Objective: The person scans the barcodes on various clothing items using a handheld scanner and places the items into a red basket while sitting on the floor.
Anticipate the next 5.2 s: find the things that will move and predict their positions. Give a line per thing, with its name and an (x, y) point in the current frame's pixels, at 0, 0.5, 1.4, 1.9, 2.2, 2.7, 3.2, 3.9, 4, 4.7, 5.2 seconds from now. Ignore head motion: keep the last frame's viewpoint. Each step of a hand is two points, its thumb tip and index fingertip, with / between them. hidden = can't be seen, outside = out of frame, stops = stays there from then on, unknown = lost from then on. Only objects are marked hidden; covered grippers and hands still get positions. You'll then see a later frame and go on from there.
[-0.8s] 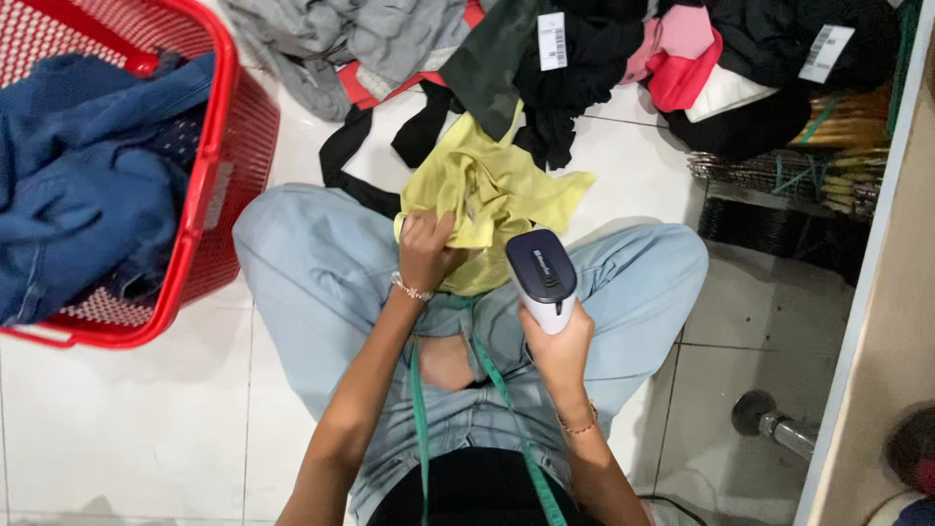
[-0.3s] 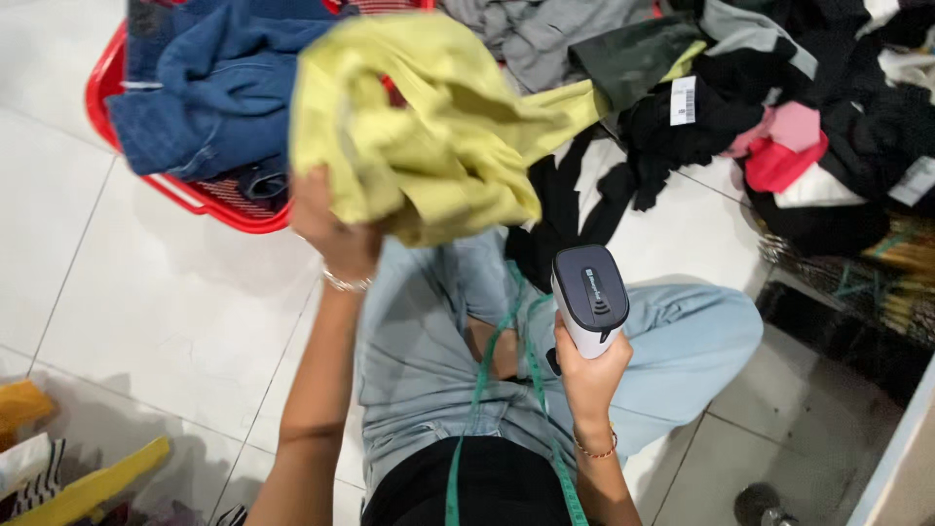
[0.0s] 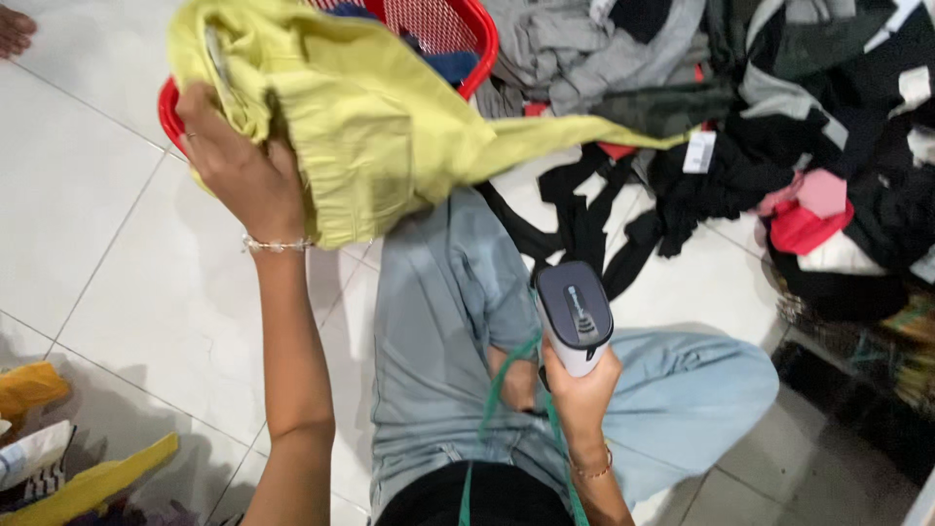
handheld barcode scanner: (574, 314) (514, 292) (571, 276) (510, 274) (488, 266) (566, 271) (666, 302) (678, 338) (673, 341) (621, 338) (643, 326)
yellow garment: (336, 124) (343, 141) (329, 117) (305, 91) (340, 93) (346, 69) stops
black garment with white barcode tag: (709, 183) (709, 183) (709, 183) (709, 183) (709, 183) (709, 183) (709, 183) (679, 225) (670, 227) (672, 240) (721, 248)
left hand: (257, 109)/(212, 98) (264, 153)/(191, 109) (463, 138)/(445, 99) (318, 85)/(277, 46) (410, 82)/(358, 40) (407, 60)/outside (688, 173)/(692, 165) (626, 252)/(630, 240) (595, 260)/(605, 252) (561, 240)/(558, 233) (639, 240)/(643, 230)
right hand: (544, 344)/(561, 342) (503, 328)/(511, 311) (544, 313)/(568, 296) (490, 309)/(509, 302) (471, 297)/(486, 301) (540, 306)/(564, 293) (632, 326)/(653, 319) (649, 364)/(665, 354) (644, 365)/(658, 358) (593, 371)/(618, 354) (611, 356)/(642, 340)

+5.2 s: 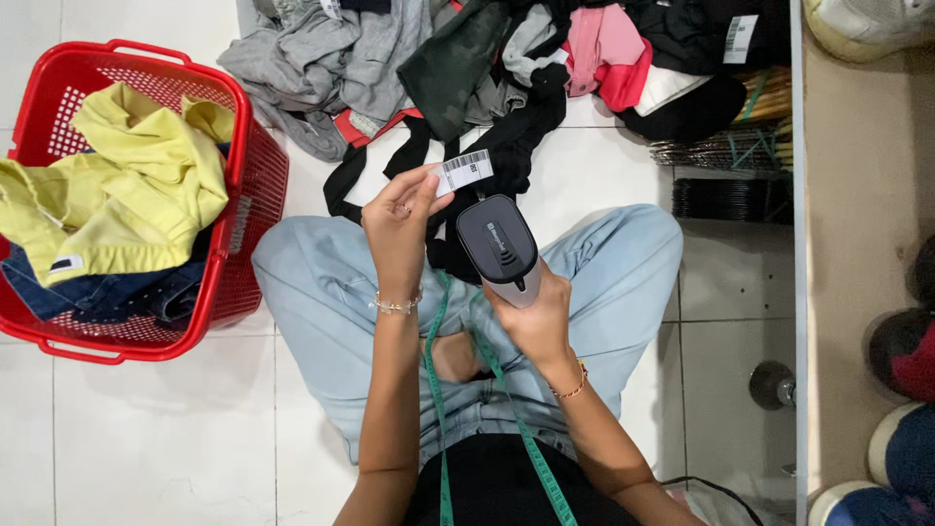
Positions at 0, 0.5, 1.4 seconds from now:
handheld barcode scanner: (500, 247) (521, 241) (510, 241)
left hand: (437, 181)/(438, 170) (454, 197)/(457, 184) (446, 197)/(448, 181)
right hand: (490, 287)/(505, 258) (508, 275)/(523, 249) (503, 276)/(517, 259)

